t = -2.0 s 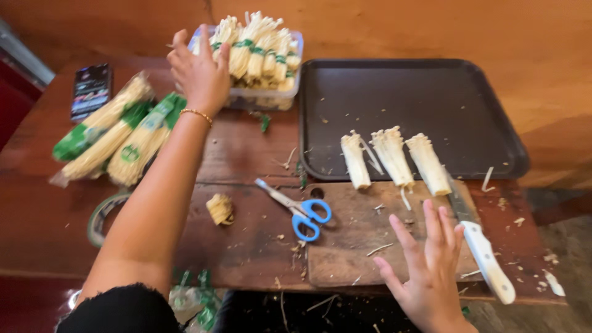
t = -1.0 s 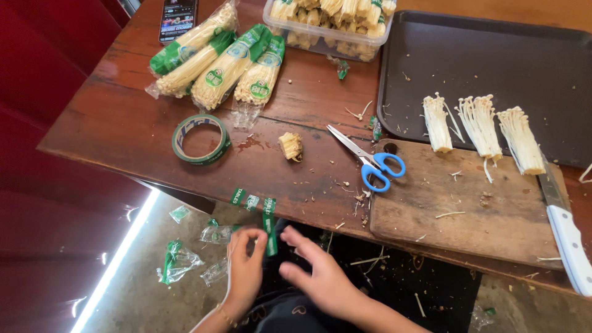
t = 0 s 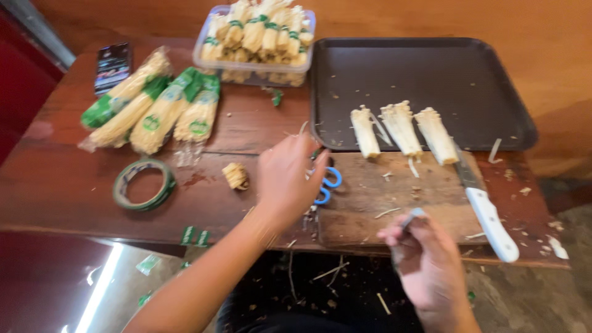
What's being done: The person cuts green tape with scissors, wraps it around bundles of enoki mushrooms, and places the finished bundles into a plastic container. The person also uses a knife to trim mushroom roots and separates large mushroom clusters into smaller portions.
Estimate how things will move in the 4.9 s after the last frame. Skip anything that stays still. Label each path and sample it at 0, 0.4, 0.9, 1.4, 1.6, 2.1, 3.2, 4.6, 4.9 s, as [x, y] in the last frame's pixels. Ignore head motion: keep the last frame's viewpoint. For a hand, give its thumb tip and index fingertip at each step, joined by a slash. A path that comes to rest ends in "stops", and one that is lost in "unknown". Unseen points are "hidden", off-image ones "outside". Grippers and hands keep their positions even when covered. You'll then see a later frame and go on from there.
trimmed enoki mushroom bundle: [365, 132] [357, 125] [346, 115] [406, 199] [423, 214] [426, 227] [412, 264] [402, 222] [403, 223]
green printed tape strip: [410, 222] [516, 307] [441, 261] [383, 230] [388, 240] [397, 228] [401, 240] [411, 205] [414, 214]
left hand: [325, 158]/[314, 151] [359, 140]/[355, 138] [335, 131]/[332, 125] [382, 246]/[402, 183] [386, 252]/[408, 186] [386, 227]/[390, 216] [397, 244]/[396, 244] [396, 233]/[399, 212] [394, 230]/[392, 207]
right hand: [420, 221]/[407, 222] [520, 311]/[502, 300] [444, 260]/[433, 256] [387, 229]/[388, 228] [392, 235]/[399, 231] [393, 243]/[396, 225] [401, 237]/[397, 228] [409, 224]/[429, 176] [409, 228]/[428, 175]

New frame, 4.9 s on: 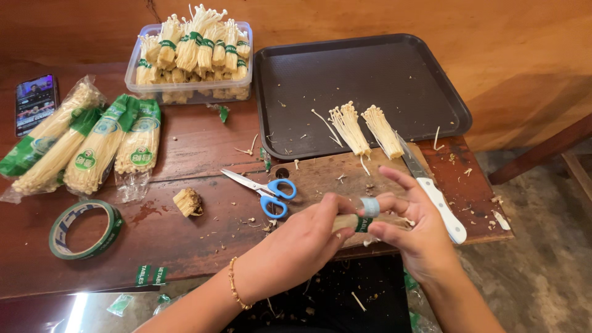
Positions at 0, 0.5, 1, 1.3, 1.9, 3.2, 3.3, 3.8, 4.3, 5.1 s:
trimmed enoki mushroom bundle: [361, 225] [365, 231] [334, 238] [313, 198] hidden hidden hidden hidden hidden hidden
green printed tape strip: [366, 216] [370, 230] [348, 239] [318, 196] hidden hidden hidden hidden hidden hidden
green printed tape strip: [160, 275] [160, 275] hidden hidden hidden [125, 320] [120, 314] [320, 294] [474, 281] [464, 281]
single loose enoki stem: [327, 126] [327, 126] [327, 126] [327, 126] [327, 126] [327, 126] [327, 126] [327, 126] [326, 120] [323, 112]
left hand: [351, 234]/[347, 212] [349, 217]/[344, 224] [330, 191]/[328, 239] [304, 178]/[295, 200] [191, 29]/[166, 32] [136, 326]/[129, 312] [127, 326]/[122, 315] [217, 235]/[210, 219] [342, 113]/[338, 117] [338, 130]/[334, 128]
right hand: [369, 228]/[382, 171] [370, 241]/[397, 208] [352, 253]/[346, 237] [326, 209]/[312, 194] [354, 208]/[370, 169] [173, 290]/[171, 289] [174, 295]/[173, 296] [349, 282]/[337, 277] [480, 297]/[471, 293] [469, 296]/[461, 292]

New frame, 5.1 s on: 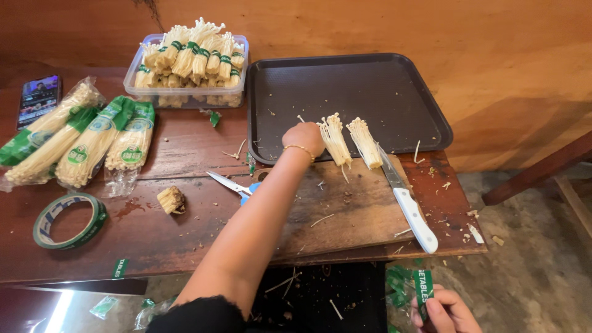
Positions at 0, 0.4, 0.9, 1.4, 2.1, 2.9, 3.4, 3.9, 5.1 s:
trimmed enoki mushroom bundle: [336, 141] [337, 136] [331, 131] [309, 99] [282, 175] [287, 180] [326, 189] [356, 220] [362, 228]
green printed tape strip: [424, 289] [434, 291] [429, 293] [426, 288] [329, 213] [313, 213] [311, 220] [322, 238] [326, 245]
left hand: [316, 138]/[313, 136] [344, 140]/[326, 139] [340, 149]/[329, 149] [302, 115]/[297, 119] [285, 176]/[301, 179] [288, 201]/[302, 201] [312, 221]/[302, 206] [306, 238]/[325, 215] [306, 249]/[320, 217]
right hand: [434, 306]/[427, 302] [444, 309]/[435, 304] [437, 311]/[430, 307] [435, 304]/[429, 301] [307, 223]/[323, 205] [295, 224]/[309, 208] [324, 235]/[323, 233] [324, 242]/[327, 228] [326, 256]/[329, 238]

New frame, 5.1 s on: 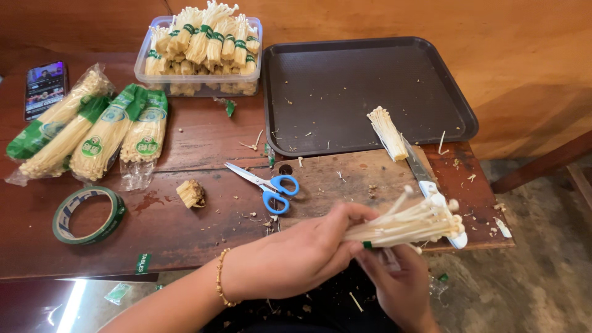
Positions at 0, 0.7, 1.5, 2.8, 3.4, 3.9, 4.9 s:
trimmed enoki mushroom bundle: [402, 227] [398, 279] [371, 200] [372, 244] [381, 201] [397, 186] [235, 31]
green printed tape strip: [367, 244] [363, 275] [348, 225] [368, 197] [360, 204] [361, 197] [227, 52]
left hand: [357, 252]/[369, 217] [346, 284]/[377, 262] [342, 195]/[338, 191] [352, 250]/[358, 238] [347, 206]/[339, 195] [340, 191]/[341, 187] [216, 47]/[214, 58]
right hand: [361, 254]/[362, 235] [382, 230]/[366, 221] [387, 208]/[377, 203] [362, 182]/[350, 167] [356, 235]/[416, 189] [339, 264]/[381, 266] [339, 237]/[378, 212]

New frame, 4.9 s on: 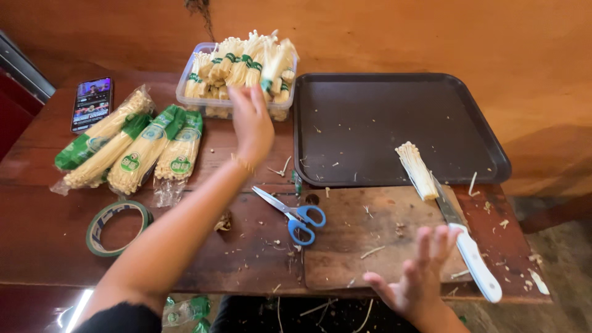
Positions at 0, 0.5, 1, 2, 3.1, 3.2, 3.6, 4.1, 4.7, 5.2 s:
trimmed enoki mushroom bundle: [276, 67] [256, 65] stops
trimmed enoki mushroom bundle: [417, 171] [417, 171] [417, 171] [417, 171] [421, 188] [418, 224] [418, 266] [440, 330] outside outside
green printed tape strip: [266, 85] [253, 68] stops
green printed tape strip: [165, 281] [165, 281] [165, 281] outside [473, 332] [435, 316] [394, 291] [397, 316] outside [421, 320]
left hand: [257, 81]/[253, 89] [245, 65]/[227, 56] [141, 314]/[135, 303] [155, 276]/[144, 268] [403, 213]/[387, 199] [406, 257]/[389, 235] [395, 318]/[408, 271] [392, 317]/[410, 311] outside outside
right hand: [365, 277]/[411, 259] [374, 262]/[403, 227] [205, 328]/[201, 292] outside [472, 329]/[465, 325] [444, 308]/[438, 312] [390, 288]/[390, 283] [392, 317]/[395, 296] [426, 306]/[444, 303] [436, 332]/[425, 308]

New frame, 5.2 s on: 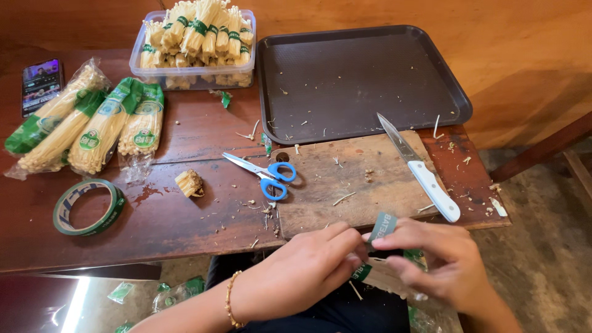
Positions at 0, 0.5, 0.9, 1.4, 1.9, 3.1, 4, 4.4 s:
trimmed enoki mushroom bundle: [388, 277] [387, 212] [391, 212] [403, 229] [454, 215] outside [185, 12] [185, 12]
green printed tape strip: [375, 245] [360, 243] [367, 239] [388, 239] [425, 233] outside [183, 16] [183, 16]
green and clear packet of enoki mushrooms: [104, 128] [104, 128] [104, 128] [104, 128] [104, 128] [104, 128] [85, 66] [212, 120]
left hand: [356, 268]/[356, 258] [346, 232]/[346, 221] [340, 217]/[353, 210] [374, 255]/[374, 250] [395, 225]/[408, 251] [175, 9]/outside [116, 76]/[80, 57] [242, 144]/[210, 101]
right hand: [392, 256]/[380, 236] [367, 278]/[392, 265] [385, 277]/[386, 267] [402, 263]/[440, 292] [431, 276]/[466, 284] [329, 224]/[318, 194] [322, 213]/[321, 186] [319, 245]/[313, 212]

